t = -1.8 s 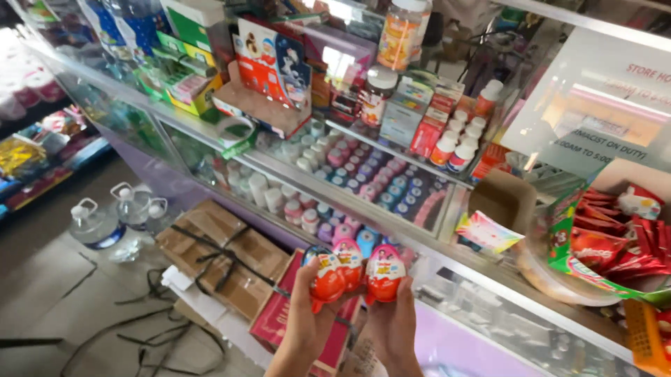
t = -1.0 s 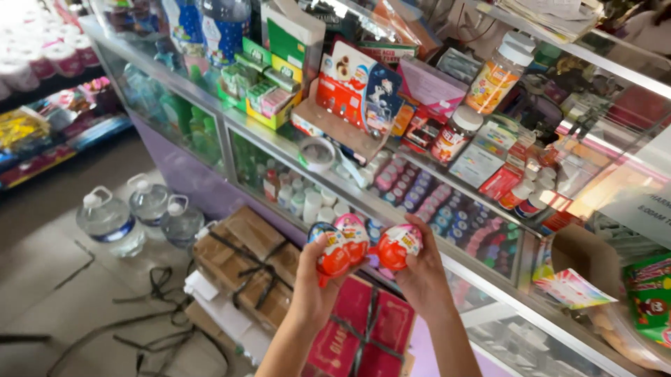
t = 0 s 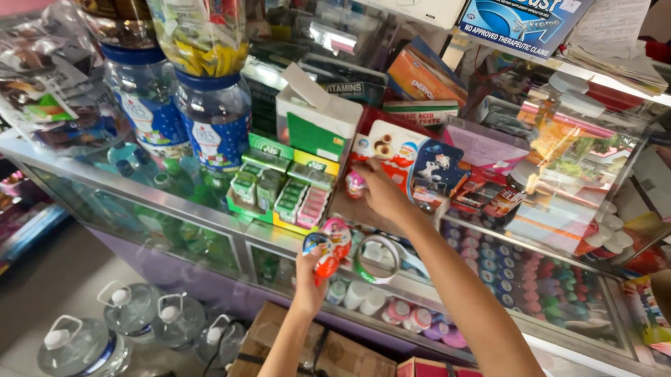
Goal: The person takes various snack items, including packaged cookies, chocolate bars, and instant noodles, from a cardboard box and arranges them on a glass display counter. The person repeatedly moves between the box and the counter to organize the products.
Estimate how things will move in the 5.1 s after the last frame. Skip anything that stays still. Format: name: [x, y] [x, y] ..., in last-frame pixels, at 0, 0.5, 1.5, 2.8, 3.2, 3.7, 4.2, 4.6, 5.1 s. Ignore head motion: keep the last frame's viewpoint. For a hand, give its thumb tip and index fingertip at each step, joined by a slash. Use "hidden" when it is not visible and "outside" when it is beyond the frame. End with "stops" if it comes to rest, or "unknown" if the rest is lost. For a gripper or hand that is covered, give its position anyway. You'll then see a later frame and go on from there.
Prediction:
pink Kinder Joy egg: [337, 238] [362, 223] [382, 194] [382, 194] [382, 194] [382, 194] [382, 194] hidden hidden
blue Kinder Joy egg: [320, 254] [338, 245] [402, 201] [409, 204] [409, 204] [409, 204] [409, 204] hidden hidden
roll of clear tape: [377, 258] [377, 258] [377, 258] outside outside outside outside hidden hidden
left hand: [314, 250]/[328, 238] [331, 239]/[339, 209] [374, 213]/[376, 207] outside outside outside outside outside outside
right hand: [366, 190]/[353, 164] [365, 240]/[354, 211] [400, 215]/[396, 192] outside/[466, 365] outside outside outside outside outside

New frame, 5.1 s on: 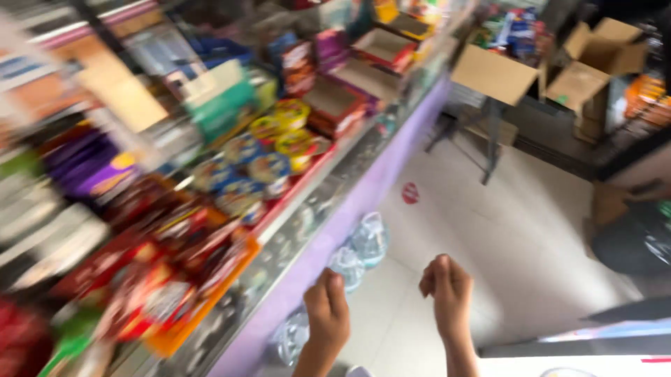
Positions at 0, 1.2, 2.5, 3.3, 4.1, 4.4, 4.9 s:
green Pepero box: hidden outside outside [510, 8] [518, 15] [514, 32] [522, 23]
white Pepero box: hidden hidden hidden outside outside [510, 12] [505, 30]
blue Pepero box: hidden [504, 32] [504, 32] [499, 51] [507, 37] [503, 51] [510, 41]
left hand: [340, 272]/[341, 286] [535, 59]/[519, 69] [505, 26]/[499, 12] [503, 37]/[488, 24] [506, 47]/[494, 41] [490, 52]/[482, 53] [486, 63]/[480, 63]
right hand: [444, 255]/[428, 274] [556, 88]/[551, 101] [519, 38]/[517, 40] [499, 50]/[503, 52] [500, 55]/[505, 48] [496, 66]/[503, 60] [510, 54]/[511, 55]

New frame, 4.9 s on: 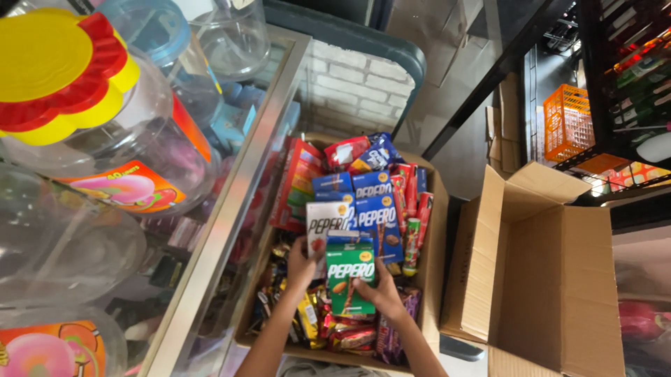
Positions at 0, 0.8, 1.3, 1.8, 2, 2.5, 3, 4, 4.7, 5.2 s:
green Pepero box: [350, 278] [349, 296] [361, 328] outside hidden hidden hidden hidden hidden hidden
white Pepero box: [328, 230] [332, 238] [324, 248] outside outside hidden hidden hidden hidden hidden
blue Pepero box: [349, 241] [342, 243] [331, 239] outside outside hidden hidden hidden hidden hidden
left hand: [323, 249]/[313, 240] [332, 279]/[324, 258] [358, 330]/[306, 263] outside outside unknown
right hand: [355, 280]/[361, 259] [359, 283]/[368, 254] [381, 273]/[370, 249] outside outside unknown

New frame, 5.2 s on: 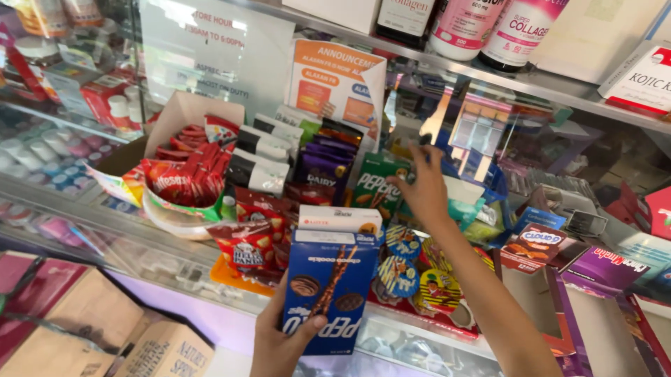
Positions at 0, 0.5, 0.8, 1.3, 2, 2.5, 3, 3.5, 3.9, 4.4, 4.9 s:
green Pepero box: [380, 188] [379, 173] stops
white Pepero box: [340, 222] [411, 220] [417, 169] [380, 189] [393, 197] [398, 201] [392, 200] [392, 203] [380, 190] stops
blue Pepero box: [329, 293] [340, 272] [302, 271] [315, 279] [448, 233] [492, 177] [444, 204] [421, 200] [425, 203] [448, 190] [470, 182]
left hand: [325, 316]/[296, 267] [343, 302]/[322, 272] [314, 298]/[290, 268] [325, 307]/[304, 280] [394, 245]/[397, 214] [398, 186]/[409, 167] [387, 183]/[413, 164] [396, 187]/[411, 162] [417, 303]/[434, 282] [428, 202]/[421, 155] [409, 239]/[391, 204]
right hand: [390, 179]/[406, 147] [446, 195]/[435, 173] [451, 159]/[451, 144] [404, 178]/[406, 162] [473, 220]/[469, 183] [517, 174]/[530, 144] [460, 199]/[463, 171] [432, 198]/[440, 158] [434, 205]/[453, 173] [462, 189]/[469, 137] [494, 179]/[507, 147]

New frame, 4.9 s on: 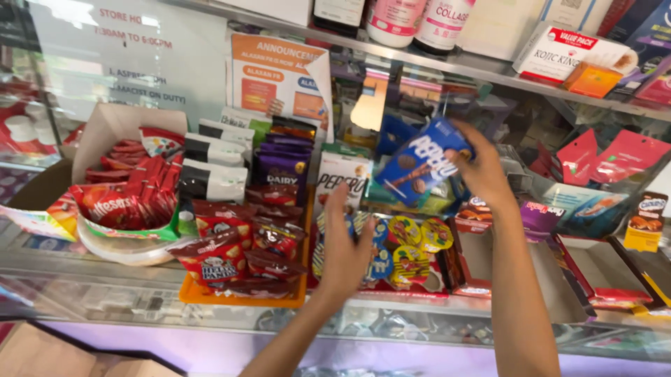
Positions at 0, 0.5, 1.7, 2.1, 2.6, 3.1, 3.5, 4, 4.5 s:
blue Pepero box: [424, 162] [381, 185] [355, 172] stops
left hand: [376, 225]/[354, 194] [353, 308]/[367, 288] [520, 367]/[494, 375] outside outside outside outside outside outside
right hand: [443, 155]/[449, 125] [394, 182]/[387, 150] outside outside outside outside outside outside outside

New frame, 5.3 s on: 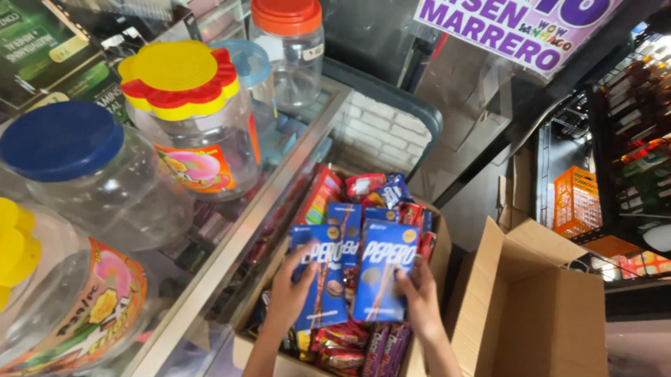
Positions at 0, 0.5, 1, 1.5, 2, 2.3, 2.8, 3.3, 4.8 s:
blue Pepero box: [318, 275] [311, 318] outside hidden hidden hidden hidden hidden hidden
blue Pepero box: [385, 272] [358, 297] outside outside hidden hidden hidden hidden hidden
left hand: [316, 265]/[293, 236] [336, 319]/[312, 272] outside unknown
right hand: [400, 271]/[405, 259] [370, 291]/[369, 275] outside outside unknown

